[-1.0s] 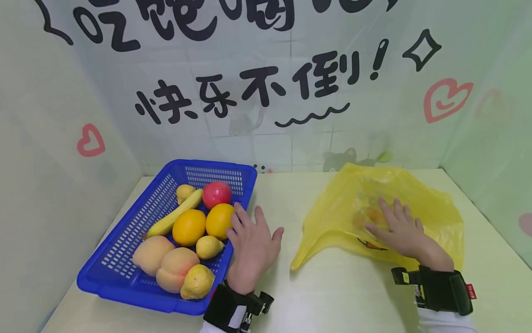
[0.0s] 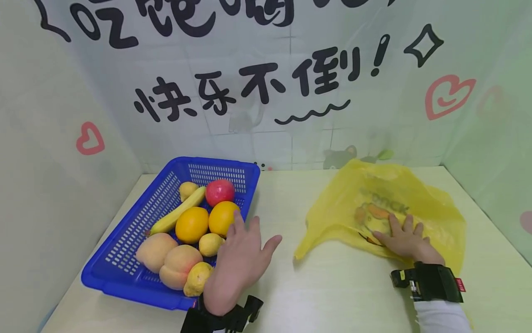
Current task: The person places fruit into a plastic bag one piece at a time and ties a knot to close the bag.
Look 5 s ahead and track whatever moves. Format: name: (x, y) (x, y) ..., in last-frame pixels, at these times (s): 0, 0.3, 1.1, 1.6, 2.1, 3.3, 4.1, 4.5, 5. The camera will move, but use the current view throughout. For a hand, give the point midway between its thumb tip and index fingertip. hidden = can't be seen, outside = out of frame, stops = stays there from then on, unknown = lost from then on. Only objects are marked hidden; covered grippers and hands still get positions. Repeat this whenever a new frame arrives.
yellow plastic bag: (385, 211) (384, 212) (366, 212) (372, 215) (382, 228) (381, 234) (371, 236) stops
blue plastic basket: (176, 231) (176, 231) (177, 231) (177, 230) (181, 231) (191, 232) stops
left hand: (264, 225) (261, 234) (245, 236) (242, 235) (242, 235) (310, 257) (312, 262) (310, 247) (319, 246)
right hand: (375, 220) (369, 221) (355, 215) (351, 220) (356, 222) (351, 226) (319, 232) (324, 230) (326, 230)

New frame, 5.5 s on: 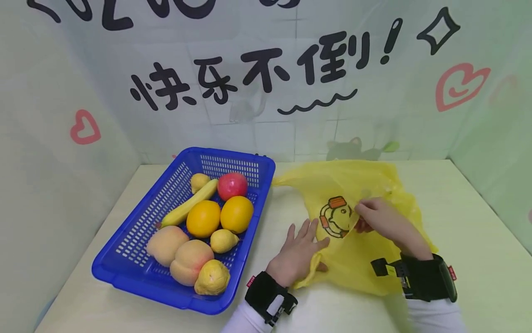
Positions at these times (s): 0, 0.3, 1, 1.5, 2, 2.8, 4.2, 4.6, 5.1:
yellow plastic bag: (359, 225) (356, 225) (359, 233) (358, 230) (353, 233) (348, 234) stops
left hand: (322, 249) (319, 247) (308, 249) (303, 251) (312, 250) (219, 223) (235, 246) (242, 232) (244, 220)
right hand: (347, 212) (362, 203) (382, 181) (396, 178) (376, 185) (365, 191) (363, 194) stops

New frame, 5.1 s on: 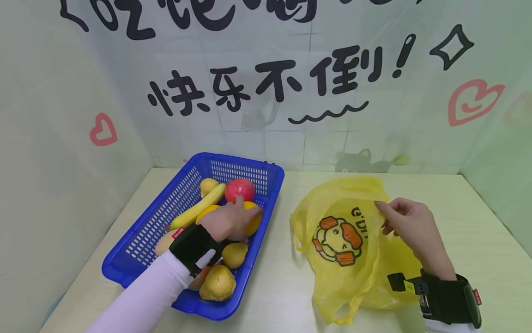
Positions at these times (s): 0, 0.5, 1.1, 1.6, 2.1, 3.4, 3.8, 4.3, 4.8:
yellow plastic bag: (357, 245) (356, 246) (356, 245) (357, 245) (358, 245) (365, 254) (364, 251) stops
orange: (246, 219) (245, 221) (244, 222) (242, 221) (257, 195) (351, 223) (355, 237) (365, 252) (361, 257)
left hand: (252, 226) (248, 222) (245, 224) (245, 222) (260, 191) (349, 220) (353, 235) (364, 252) (360, 257)
right hand: (372, 208) (368, 213) (368, 211) (371, 207) (374, 204) (375, 204) (377, 201) (383, 202) (382, 204)

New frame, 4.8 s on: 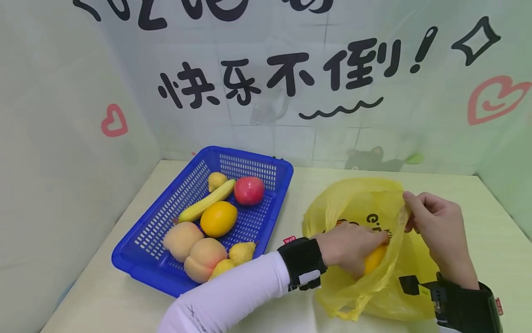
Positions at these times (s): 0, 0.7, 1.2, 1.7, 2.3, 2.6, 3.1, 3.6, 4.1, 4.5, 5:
left hand: (370, 258) (365, 263) (370, 261) (370, 260) (359, 255) (319, 223) (227, 211) (214, 223) (220, 230) (232, 215) (226, 217)

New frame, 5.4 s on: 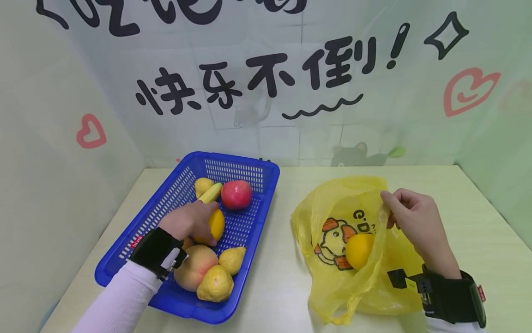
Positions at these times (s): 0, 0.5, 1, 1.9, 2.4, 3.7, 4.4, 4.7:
yellow plastic bag: (357, 247) (358, 246) (358, 246) (361, 244) (365, 245) stops
orange: (208, 225) (210, 224) (216, 225) (262, 215) (333, 218) (350, 213) (345, 226) (346, 230)
left hand: (216, 223) (218, 222) (223, 223) (269, 209) (334, 211) (351, 207) (345, 223) (346, 229)
right hand: (375, 201) (376, 201) (376, 201) (387, 197) (389, 197) (384, 198) stops

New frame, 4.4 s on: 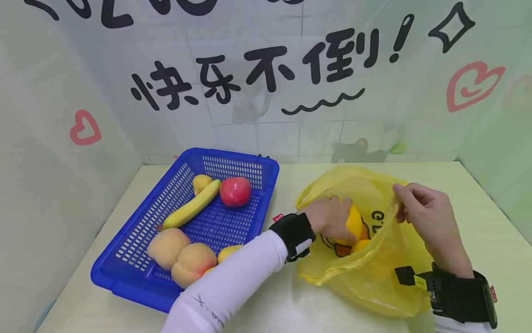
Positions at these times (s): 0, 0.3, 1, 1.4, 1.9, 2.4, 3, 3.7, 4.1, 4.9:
red apple: (235, 191) (235, 191) (235, 191) (235, 191) (235, 191) (235, 191) (235, 191) (234, 195) (234, 198) (241, 206)
left hand: (346, 221) (346, 227) (345, 230) (343, 229) (342, 236) (314, 197) (260, 176) (242, 191) (235, 197) (244, 205)

